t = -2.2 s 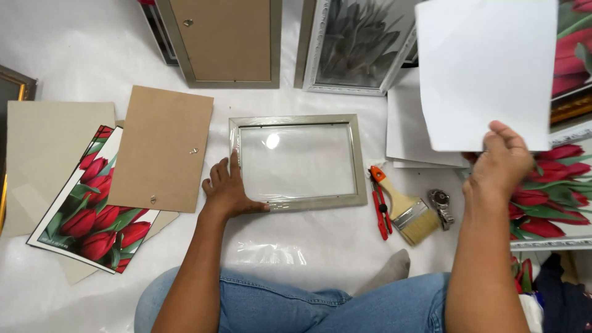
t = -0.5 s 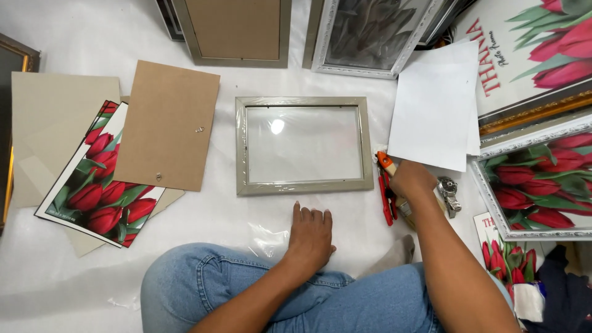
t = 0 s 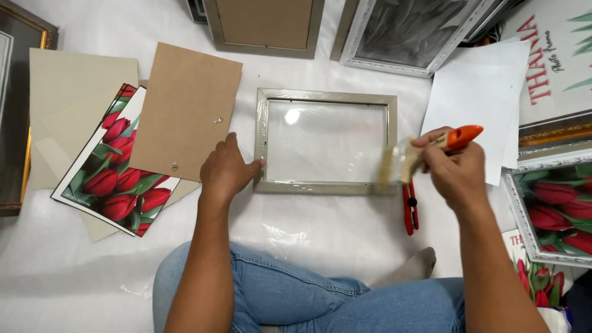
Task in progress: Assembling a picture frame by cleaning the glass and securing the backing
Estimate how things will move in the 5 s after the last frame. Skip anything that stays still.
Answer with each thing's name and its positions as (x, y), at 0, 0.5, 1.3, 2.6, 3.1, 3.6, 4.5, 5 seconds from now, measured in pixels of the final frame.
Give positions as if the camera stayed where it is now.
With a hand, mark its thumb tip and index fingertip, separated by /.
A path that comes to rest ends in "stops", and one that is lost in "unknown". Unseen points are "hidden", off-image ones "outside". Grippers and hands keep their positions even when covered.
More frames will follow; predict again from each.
paintbrush with orange tip: (418, 155) (303, 166) (380, 154) (342, 129) (311, 117) (383, 116) (365, 115) (332, 134)
left hand: (261, 164)/(230, 138) (276, 189)/(250, 160) (278, 192)/(251, 163) (286, 182)/(251, 142) (290, 179)/(253, 142) (290, 177)/(256, 140) (291, 177)/(255, 142) (271, 149)/(262, 143)
right hand: (426, 152)/(416, 149) (307, 179)/(299, 166) (384, 156)/(378, 150) (352, 123)/(352, 118) (320, 109)/(320, 104) (397, 106)/(393, 104) (378, 105)/(377, 102) (341, 125)/(340, 120)

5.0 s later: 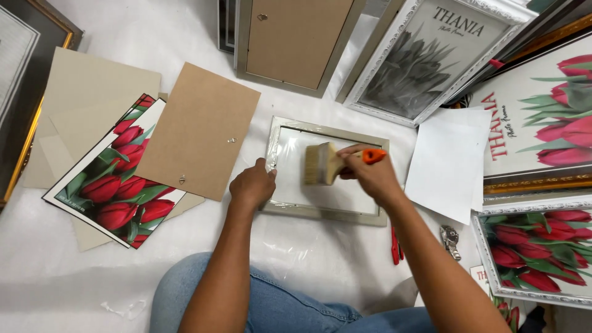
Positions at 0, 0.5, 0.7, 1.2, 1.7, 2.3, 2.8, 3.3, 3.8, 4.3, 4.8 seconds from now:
paintbrush with orange tip: (337, 163) (373, 186) (395, 188) (320, 176) (405, 191) (384, 144) (294, 119) (348, 172) (323, 164) (399, 186) (331, 170)
right hand: (343, 156)/(341, 152) (380, 182)/(380, 177) (401, 184)/(400, 179) (326, 171)/(324, 167) (409, 188)/(406, 184) (384, 140)/(381, 138) (300, 117)/(296, 114) (356, 166)/(353, 163) (328, 160)/(325, 154) (406, 181)/(403, 177) (336, 166)/(335, 162)

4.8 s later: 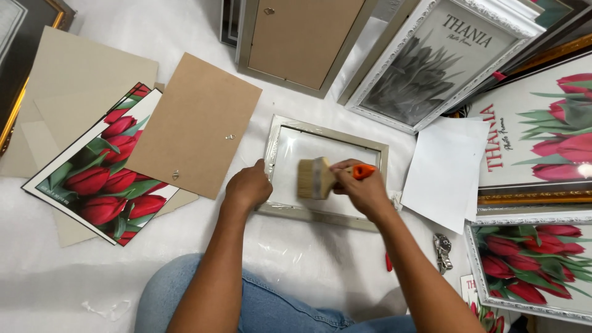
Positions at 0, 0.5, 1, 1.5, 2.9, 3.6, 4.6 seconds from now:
paintbrush with orange tip: (329, 177) (359, 172) (386, 179) (314, 141) (306, 141) (385, 259) (410, 273)
left hand: (261, 179)/(258, 166) (261, 183)/(258, 167) (260, 182)/(257, 167) (260, 181)/(257, 167) (261, 183)/(257, 166) (263, 178)/(255, 164) (248, 175)/(233, 157)
right hand: (335, 172)/(333, 168) (367, 165)/(364, 161) (394, 173)/(392, 169) (319, 136)/(317, 131) (315, 132)/(313, 132) (346, 270)/(347, 262) (364, 303)/(367, 279)

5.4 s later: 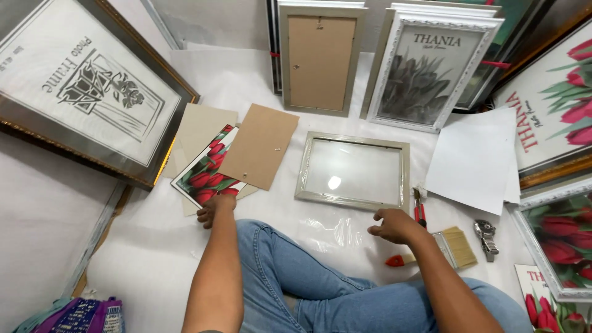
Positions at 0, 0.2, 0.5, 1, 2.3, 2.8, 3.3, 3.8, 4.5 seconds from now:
tulip print with beige back: (205, 176) (205, 176) (208, 174) (215, 169) (349, 141) (350, 156) (351, 156) (349, 158) (349, 163)
left hand: (223, 199)/(205, 207) (222, 205)/(201, 210) (223, 204)/(197, 211) (191, 179)/(184, 180) (313, 159)/(314, 154) (305, 174)/(308, 174) (306, 174)/(304, 172) (306, 177)/(306, 175) (306, 185)/(295, 179)
right hand: (373, 229)/(378, 221) (369, 224)/(372, 215) (362, 221)/(364, 213) (350, 216)/(351, 211) (397, 171)/(396, 172) (394, 197)/(403, 190) (391, 199)/(401, 190) (388, 203)/(400, 192) (396, 205)/(411, 200)

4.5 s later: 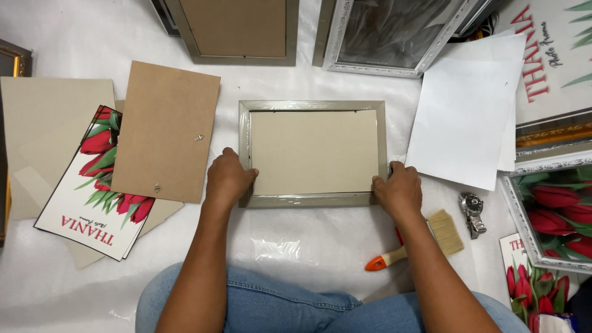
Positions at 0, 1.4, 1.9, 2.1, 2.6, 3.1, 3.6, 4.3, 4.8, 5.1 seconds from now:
clear plastic film: (278, 250) (278, 250) (277, 261) (279, 250) (332, 202) (322, 184) (318, 156) (309, 149) (315, 149) (307, 165)
left hand: (253, 172)/(236, 164) (322, 245)/(312, 209) (323, 276)/(320, 281) (316, 268)/(316, 270) (321, 196)/(315, 198) (275, 191)/(273, 190) (267, 140)/(263, 140) (328, 203)/(307, 167) (263, 162)/(239, 150) (251, 171)/(236, 164)
right hand: (378, 180)/(393, 167) (369, 180)/(388, 155) (373, 174)/(390, 155) (364, 180)/(375, 165) (344, 214)/(344, 198) (371, 164)/(369, 161) (383, 150)/(379, 133) (348, 186)/(344, 163) (376, 167)/(392, 153) (371, 174)/(389, 169)

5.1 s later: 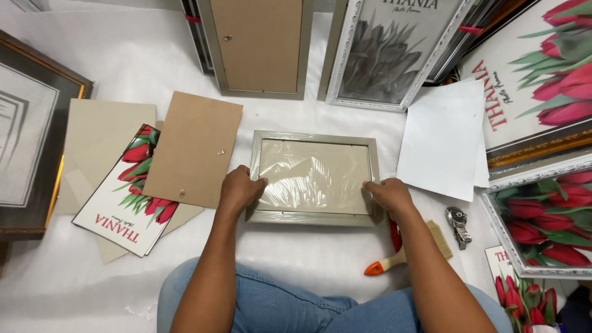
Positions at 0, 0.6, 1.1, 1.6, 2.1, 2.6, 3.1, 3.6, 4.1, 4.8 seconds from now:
grey picture frame with glass: (314, 177) (312, 209) (309, 207) (310, 206) (309, 206) (308, 209) (309, 209) (317, 212) stops
tulip print with beige back: (314, 176) (312, 208) (309, 205) (310, 205) (308, 206) (307, 208) (308, 208) (316, 211) stops
clear plastic film: (310, 180) (310, 202) (309, 203) (309, 204) (306, 203) (304, 205) (305, 206) (314, 208) stops
left hand: (264, 185)/(250, 180) (264, 206)/(246, 204) (263, 197)/(242, 202) (266, 197)/(244, 206) (265, 209)/(242, 205) (264, 205)/(242, 204) (258, 198)/(237, 200) (219, 178)/(183, 199) (189, 184)/(181, 195) (169, 176)/(171, 168)
right hand: (363, 189)/(379, 189) (362, 203)/(381, 208) (358, 197)/(379, 218) (356, 196)/(380, 217) (338, 221)/(372, 218) (338, 219)/(370, 217) (349, 207)/(373, 220) (370, 182)/(384, 184) (363, 187)/(370, 187) (358, 188)/(366, 186)

